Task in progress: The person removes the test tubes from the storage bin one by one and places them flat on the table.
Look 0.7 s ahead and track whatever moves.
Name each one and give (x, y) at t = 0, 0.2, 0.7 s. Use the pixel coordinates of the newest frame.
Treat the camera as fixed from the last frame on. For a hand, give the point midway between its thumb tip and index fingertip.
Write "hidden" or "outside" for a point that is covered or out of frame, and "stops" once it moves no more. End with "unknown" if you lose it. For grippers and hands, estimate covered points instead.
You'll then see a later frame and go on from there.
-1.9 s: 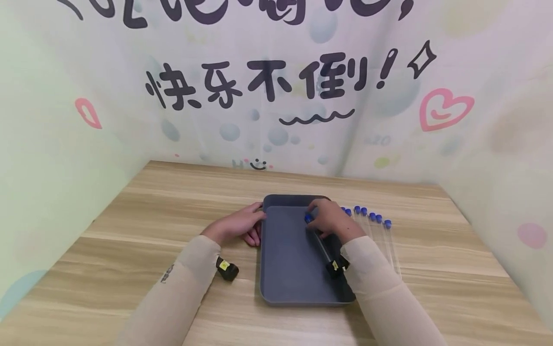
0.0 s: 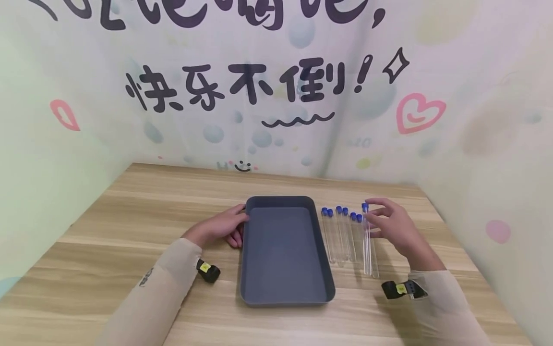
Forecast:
clear test tube with blue cap: (367, 240) (376, 241) (382, 247)
right hand: (364, 205) (373, 207) (377, 217)

